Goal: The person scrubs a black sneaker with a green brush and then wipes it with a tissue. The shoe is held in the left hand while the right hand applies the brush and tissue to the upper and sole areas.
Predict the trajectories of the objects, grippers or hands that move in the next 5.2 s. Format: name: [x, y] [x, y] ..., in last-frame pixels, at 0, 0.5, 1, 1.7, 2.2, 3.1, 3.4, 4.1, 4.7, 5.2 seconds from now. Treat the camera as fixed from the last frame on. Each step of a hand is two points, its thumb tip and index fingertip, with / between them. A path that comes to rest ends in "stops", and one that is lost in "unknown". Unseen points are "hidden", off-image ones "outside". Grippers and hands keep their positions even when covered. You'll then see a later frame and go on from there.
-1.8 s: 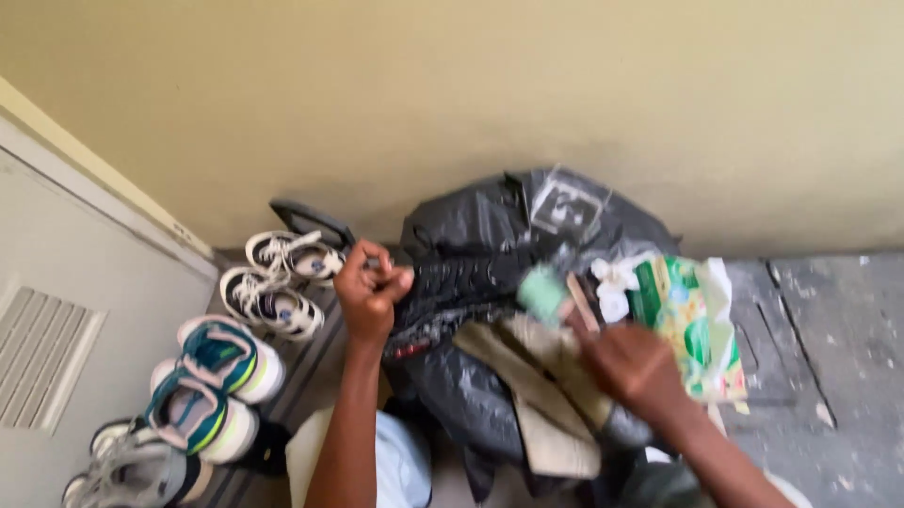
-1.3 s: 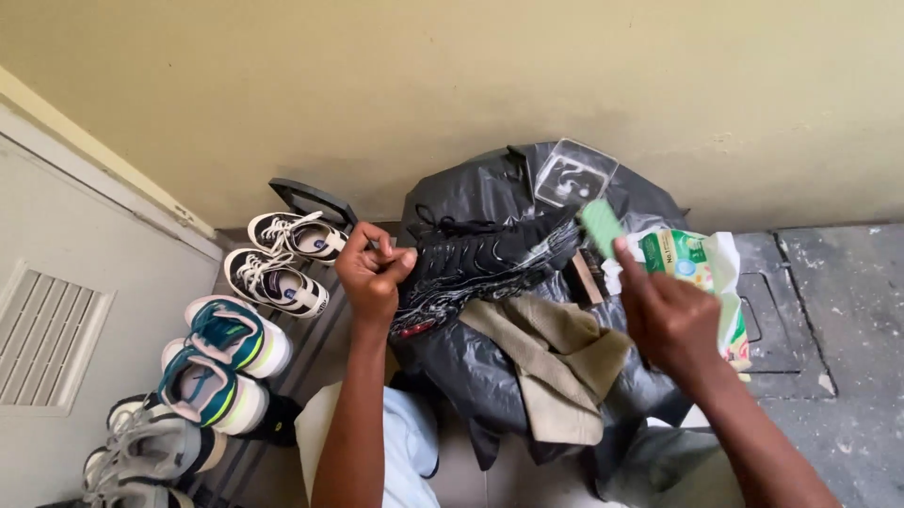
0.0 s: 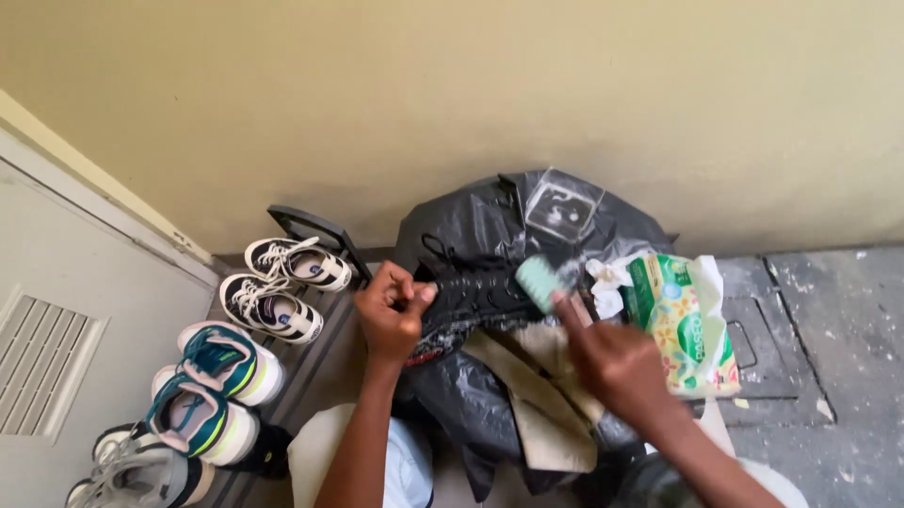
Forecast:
black sneaker: [477, 301] [484, 295] [534, 279] [494, 297] [449, 286] [486, 316] [481, 317] [466, 317] [458, 327] [501, 342]
green brush with white bristles: [544, 288] [577, 260] [626, 202] [543, 255] [578, 203] [609, 316] [575, 363] [540, 367] [519, 347] [556, 353]
left hand: [429, 286]/[411, 300] [425, 282]/[404, 301] [456, 266]/[432, 261] [508, 333]/[482, 266] [435, 318]/[434, 276] [520, 375]/[499, 331] [537, 375]/[515, 331] [515, 362]/[500, 325] [446, 391]/[443, 331] [491, 410]/[480, 352]
right hand: [584, 325]/[560, 300] [595, 304]/[593, 285] [631, 256]/[610, 260] [543, 316]/[550, 278] [579, 215]/[591, 197] [633, 387]/[636, 342] [597, 429]/[603, 391] [566, 439]/[564, 394] [540, 389]/[537, 357] [588, 408]/[581, 364]

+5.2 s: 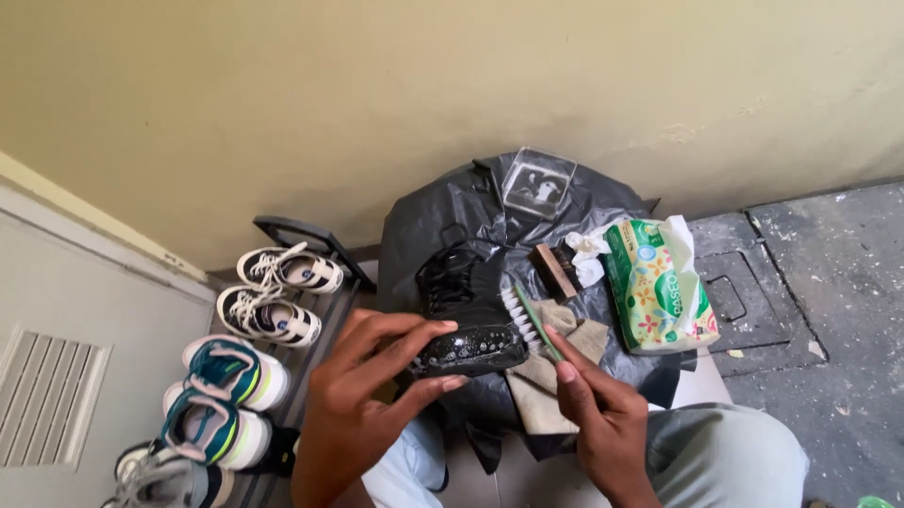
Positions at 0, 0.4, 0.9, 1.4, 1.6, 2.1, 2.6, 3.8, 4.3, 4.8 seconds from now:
black sneaker: [466, 313] [504, 315] [540, 328] [520, 319] [518, 319] [527, 333] [534, 343] [522, 329] [511, 325] [507, 320]
green brush with white bristles: [530, 322] [598, 354] [619, 375] [552, 358] [553, 349] [563, 359] [544, 371] [522, 384] [586, 339] [601, 338]
left hand: [462, 376]/[446, 324] [498, 362]/[499, 323] [465, 359]/[461, 331] [432, 363]/[437, 338] [425, 363]/[434, 341] [435, 367]/[449, 353] [438, 374]/[453, 375] [426, 365]/[430, 347] [425, 367]/[429, 347] [426, 357]/[419, 335]
right hand: [563, 369]/[555, 329] [631, 414]/[638, 373] [633, 441]/[644, 404] [556, 416]/[567, 387] [565, 406]/[571, 379] [580, 419]/[584, 384] [580, 435]/[574, 400] [544, 442]/[544, 406] [596, 395]/[601, 366] [607, 391]/[614, 365]

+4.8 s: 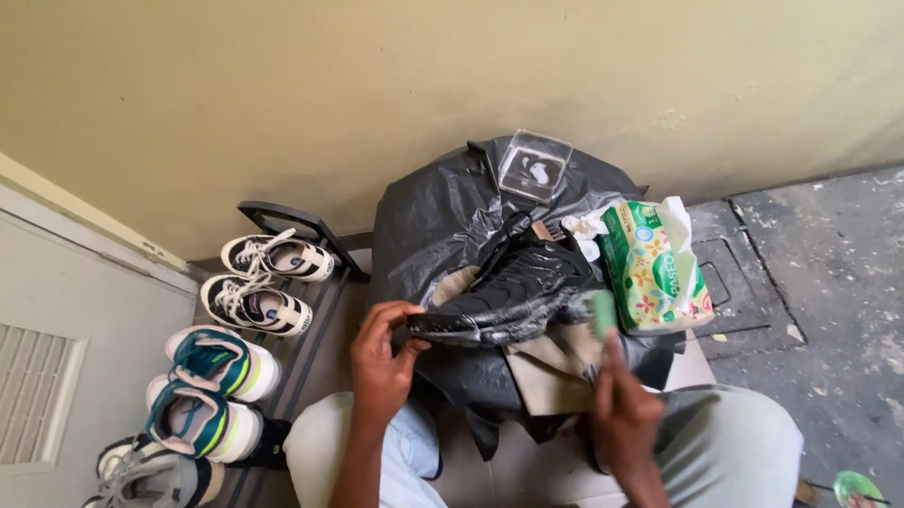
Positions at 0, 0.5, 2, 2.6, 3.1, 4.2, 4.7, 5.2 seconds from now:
green brush with white bristles: [602, 316] [555, 310] [533, 163] [548, 153] [563, 186] [498, 328] [604, 296] [576, 310]
right hand: [607, 368]/[615, 342] [562, 363]/[567, 329] [542, 163]/[560, 181] [560, 159]/[554, 156] [579, 211]/[581, 171] [529, 381]/[520, 342] [607, 342]/[617, 316] [583, 362]/[589, 331]

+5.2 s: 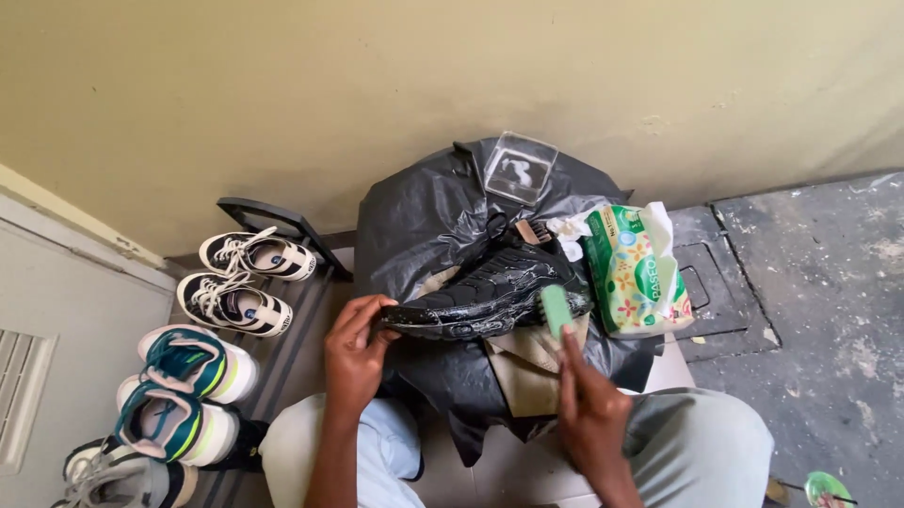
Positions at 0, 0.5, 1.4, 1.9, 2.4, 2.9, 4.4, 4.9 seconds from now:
black sneaker: [487, 289] [483, 295] [513, 295] [535, 314] [520, 334] [503, 339] [411, 281] [378, 278]
green brush with white bristles: [558, 313] [577, 311] [594, 291] [604, 306] [548, 349] [566, 327] [557, 155] [560, 186]
left hand: [398, 325]/[392, 300] [384, 335]/[389, 303] [523, 267]/[535, 264] [513, 321]/[546, 316] [486, 328]/[508, 342] [461, 332]/[483, 348] [358, 274]/[359, 282] [339, 281]/[313, 274]
right hand: [564, 365]/[570, 335] [578, 358]/[586, 332] [594, 336]/[604, 308] [602, 361]/[621, 335] [547, 408]/[563, 381] [585, 399]/[593, 359] [560, 169]/[577, 171] [562, 192]/[577, 218]

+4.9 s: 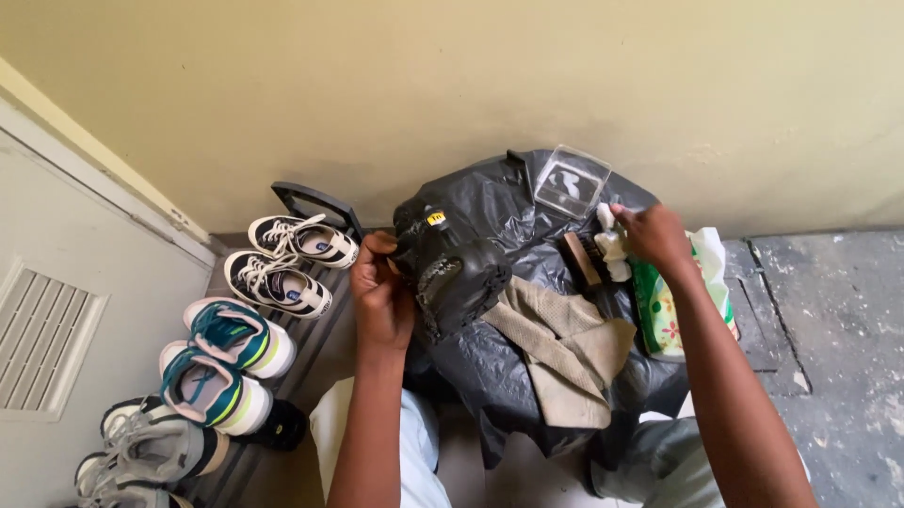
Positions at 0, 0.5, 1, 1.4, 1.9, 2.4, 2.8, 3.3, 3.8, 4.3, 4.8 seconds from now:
black sneaker: [449, 268] [493, 320] [541, 310] [525, 311] [527, 318] [522, 326] [521, 329] [520, 331] [522, 334] [528, 331] [580, 320]
green brush with white bristles: [611, 205] [610, 237] stops
crumpled white tissue: [612, 244] [624, 244] [669, 297] [610, 342] [613, 328] [615, 348] [611, 354] [621, 331] [630, 354] [640, 378] [704, 348]
left hand: [412, 266]/[391, 257] [447, 293]/[440, 297] [524, 308]/[547, 316] [570, 313]/[579, 303] [575, 325]/[580, 311] [574, 334]/[578, 320] [577, 336]/[581, 324] [578, 334]/[583, 325] [580, 336]/[587, 331] [551, 329]/[575, 330] [537, 308]/[540, 312]
right hand: [616, 210]/[627, 237] [629, 275]/[631, 267] [695, 293]/[707, 284] [615, 318]/[616, 311] [621, 317]/[621, 303] [621, 340]/[619, 325] [612, 347]/[609, 331] [622, 329]/[616, 318] [616, 302]/[598, 301] [645, 370]/[641, 354] [709, 343]/[728, 312]

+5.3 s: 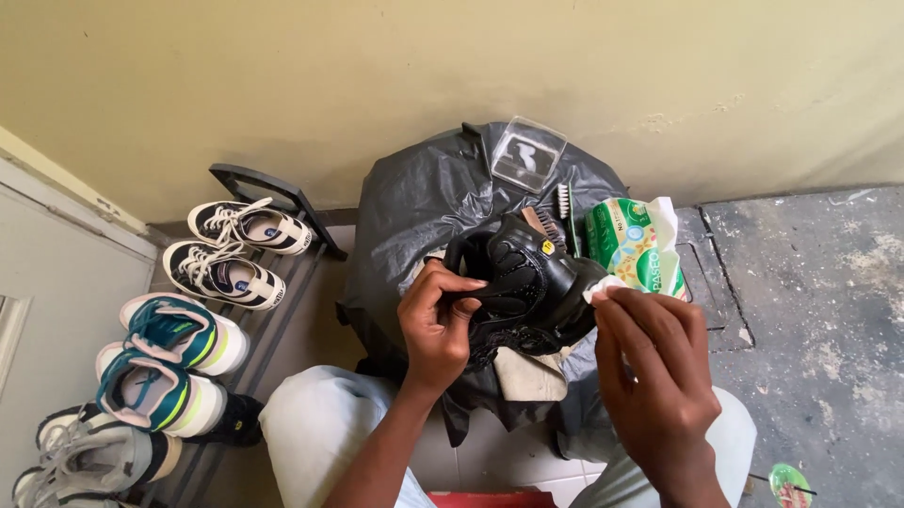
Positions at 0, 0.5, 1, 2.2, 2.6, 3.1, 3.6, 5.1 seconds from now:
black sneaker: [520, 289] [517, 290] [492, 281] [503, 285] [500, 279] stops
crumpled white tissue: [605, 289] [584, 320] [614, 306] [564, 285] [525, 286] [542, 285] [555, 299] [554, 275]
left hand: [474, 288]/[481, 292] [478, 289]/[488, 292] [469, 284]/[479, 291] [530, 270]/[511, 258] [529, 254]/[508, 253] [528, 247]/[508, 251] [527, 248]/[507, 253] [523, 251]/[502, 258]
right hand: [599, 313]/[593, 303] [573, 353]/[572, 327] [601, 343]/[579, 307] [560, 294]/[560, 284] [516, 300]/[513, 292] [536, 295]/[537, 288] [543, 297]/[543, 292] [552, 275]/[552, 269]

